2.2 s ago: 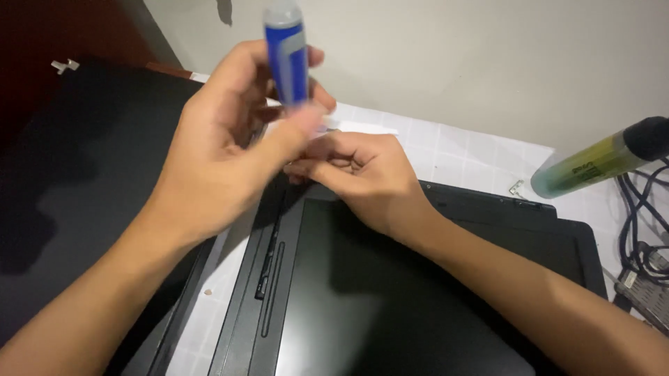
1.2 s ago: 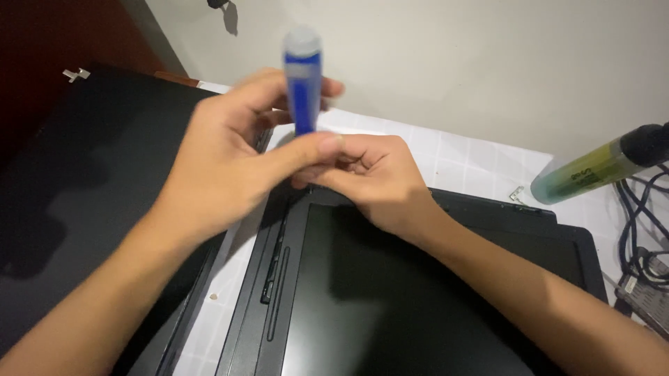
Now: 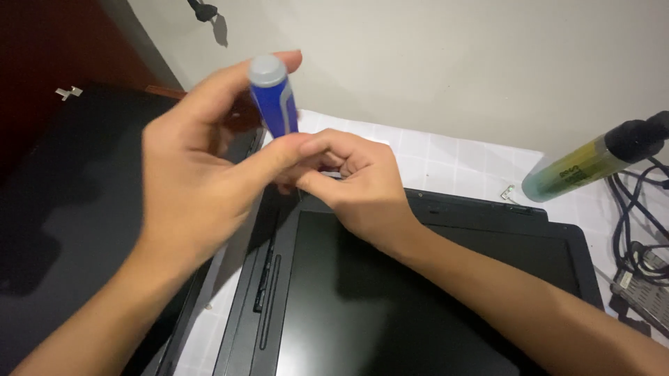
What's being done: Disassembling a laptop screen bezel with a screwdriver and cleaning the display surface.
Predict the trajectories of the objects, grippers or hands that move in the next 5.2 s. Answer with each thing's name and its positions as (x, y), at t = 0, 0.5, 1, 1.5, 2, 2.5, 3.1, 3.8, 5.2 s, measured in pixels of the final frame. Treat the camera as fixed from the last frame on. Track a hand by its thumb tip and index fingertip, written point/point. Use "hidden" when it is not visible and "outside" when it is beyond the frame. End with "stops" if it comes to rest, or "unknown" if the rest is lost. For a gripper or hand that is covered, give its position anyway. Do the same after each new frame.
blue-handled screwdriver: (277, 109) (269, 124) (261, 123) (261, 133) (270, 163) (274, 193) outside outside outside
black Dell laptop screen: (413, 303) (413, 303) (413, 303) (413, 303) (413, 303) (413, 303) (413, 303) (403, 301) (397, 305)
left hand: (315, 135)/(291, 60) (304, 132)/(284, 84) (325, 108)/(308, 85) (339, 139)/(327, 81) (270, 119)/(296, 123) (285, 148)/(317, 151) (274, 299)/(241, 230) (277, 299)/(249, 225) outside
right hand: (289, 171)/(302, 163) (272, 178)/(313, 164) (272, 176)/(285, 140) (308, 169)/(297, 150) (264, 186)/(287, 148) (244, 192)/(264, 131) (644, 260)/(620, 298) (607, 298)/(625, 324) (663, 342)/outside

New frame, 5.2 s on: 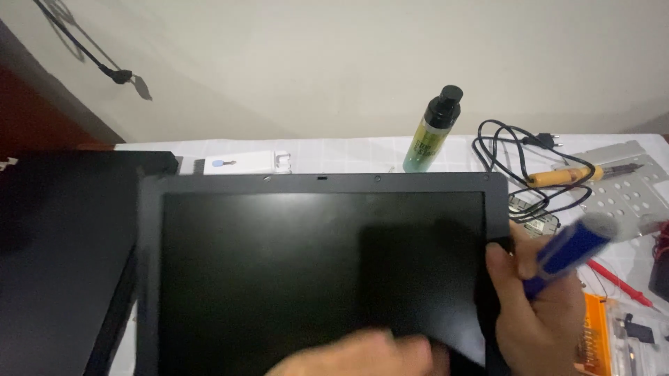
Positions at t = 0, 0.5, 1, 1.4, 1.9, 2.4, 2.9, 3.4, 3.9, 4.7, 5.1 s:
blue-handled screwdriver: (562, 256) (522, 243) (482, 231) (478, 222) (479, 219) (472, 198) (478, 206) stops
black Dell laptop screen: (324, 282) (329, 279) (302, 273) (303, 272) (307, 277) (304, 285) stops
green spray bottle with black cap: (432, 133) (432, 133) (432, 133) (432, 133) (432, 133) (432, 133) (432, 133) (470, 148) (436, 219) (354, 204) (451, 248)
left hand: outside (156, 238)/(139, 198) (166, 224)/(176, 228) (172, 237)/(173, 219) (182, 250)/(173, 213) (303, 217)/(291, 185) (355, 186)/(348, 186) (186, 218)/(176, 196) (200, 268)/(160, 285) (199, 261)/(163, 283) (197, 263)/(153, 297)
right hand: (497, 254)/(523, 278) (527, 262)/(523, 273) (421, 224)/(425, 206) (429, 231)/(433, 194) (470, 236)/(469, 196) (483, 214)/(476, 187) (461, 162)/(488, 141) (434, 153)/(428, 143) (414, 163)/(395, 231) (283, 214)/(363, 239) (407, 249)/(448, 265)

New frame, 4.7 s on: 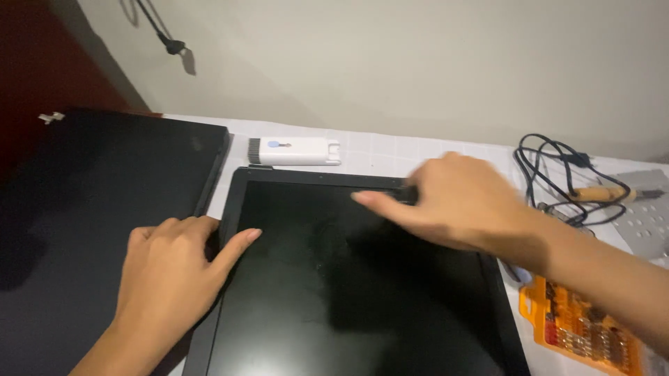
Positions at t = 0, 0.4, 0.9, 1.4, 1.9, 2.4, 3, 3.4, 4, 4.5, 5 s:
green spray bottle with black cap: (418, 194) (498, 246) (441, 250) (412, 252) (497, 143) (505, 140) stops
white cleaning brush: (295, 150) (295, 150) (295, 150) (295, 150) (295, 150) (308, 152) (457, 242) (511, 280) (482, 147) (459, 148) (432, 150)
left hand: (254, 236)/(211, 255) (248, 238)/(201, 268) (246, 235)/(205, 257) (238, 235)/(198, 260) (243, 230)/(201, 251) (306, 171)/(317, 135) (468, 274)/(475, 235) (551, 318)/(549, 283) (513, 175)/(495, 120) (489, 172)/(467, 132) (460, 173)/(434, 152)
right hand: (356, 196)/(429, 227) (461, 242)/(496, 262) (281, 301)/(378, 306) (380, 286)/(392, 273) (495, 125)/(486, 121) (534, 164)/(554, 134) outside/(494, 211) outside/(519, 217) outside/(510, 215) outside/(491, 219) outside/(489, 218)

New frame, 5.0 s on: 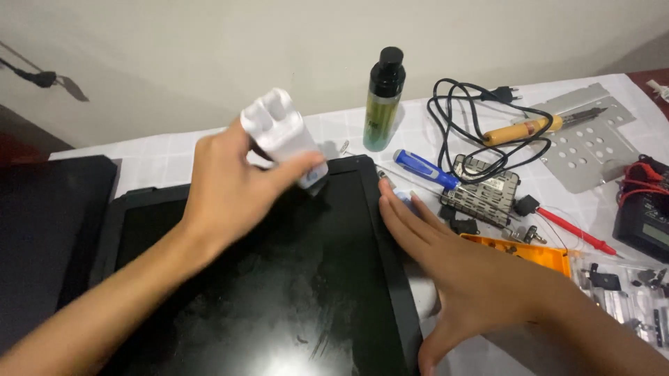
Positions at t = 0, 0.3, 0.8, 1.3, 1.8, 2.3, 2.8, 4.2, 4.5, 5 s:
white cleaning brush: (285, 139) (337, 340) (354, 347) (352, 363) (322, 369) (278, 319) outside outside (238, 165) (271, 175)
left hand: (319, 158)/(290, 140) (353, 343)/(353, 340) outside/(368, 318) outside/(369, 353) (419, 309)/(393, 285) (306, 369)/(303, 332) outside/(315, 375) outside (273, 205)/(252, 175) (289, 214)/(286, 176)
right hand: outside/(381, 194) outside/(386, 196) outside/(384, 197) outside/(383, 198) outside/(384, 191) outside/(379, 199) outside/(354, 222) outside/(358, 225) outside/(361, 224) outside/(366, 213)

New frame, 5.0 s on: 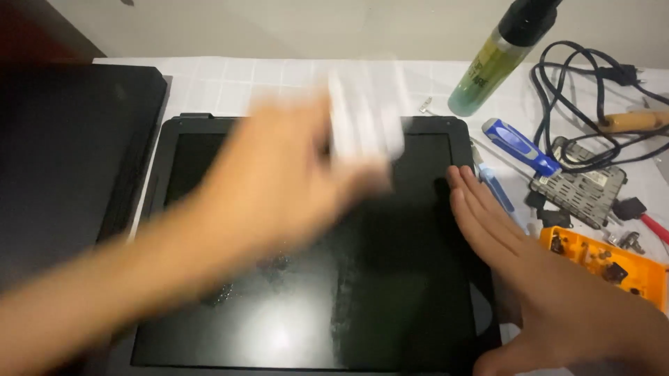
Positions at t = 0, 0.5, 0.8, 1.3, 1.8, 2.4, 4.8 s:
white cleaning brush: (366, 117) (304, 120) (310, 177) (300, 138) (281, 124) (238, 109) (187, 248)
left hand: (383, 166)/(380, 121) (353, 178)/(333, 104) (338, 220)/(325, 180) (328, 185)/(317, 141) (307, 178)/(303, 119) (278, 166)/(262, 123) (205, 293)/(225, 267)
right hand: (459, 373)/(447, 183) outside/(452, 190) outside/(450, 192) (472, 362)/(452, 184) (477, 369)/(453, 188) (468, 370)/(451, 189) (483, 205)/(480, 169)

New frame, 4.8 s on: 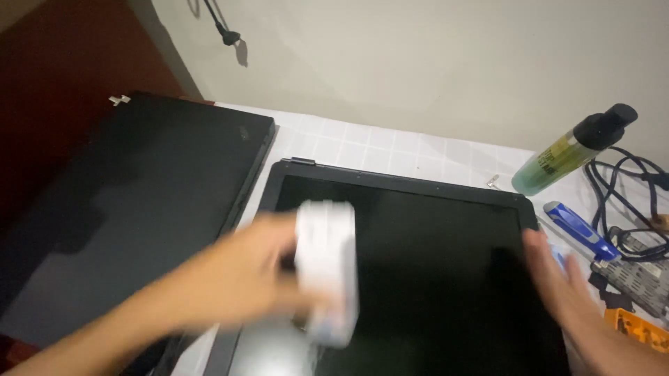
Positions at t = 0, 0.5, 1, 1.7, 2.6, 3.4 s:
white cleaning brush: (326, 272) (332, 286) (310, 299) (289, 143) (245, 314) (260, 158)
left hand: (340, 313)/(354, 293) (346, 328)/(349, 291) (307, 356)/(349, 306) (320, 173)/(308, 145) (256, 363)/(270, 339) (287, 187)/(269, 152)
right hand: (531, 280)/(527, 245) outside/(441, 213) (443, 371)/(434, 229) (444, 373)/(433, 232) (476, 355)/(430, 231) outside/(434, 228)

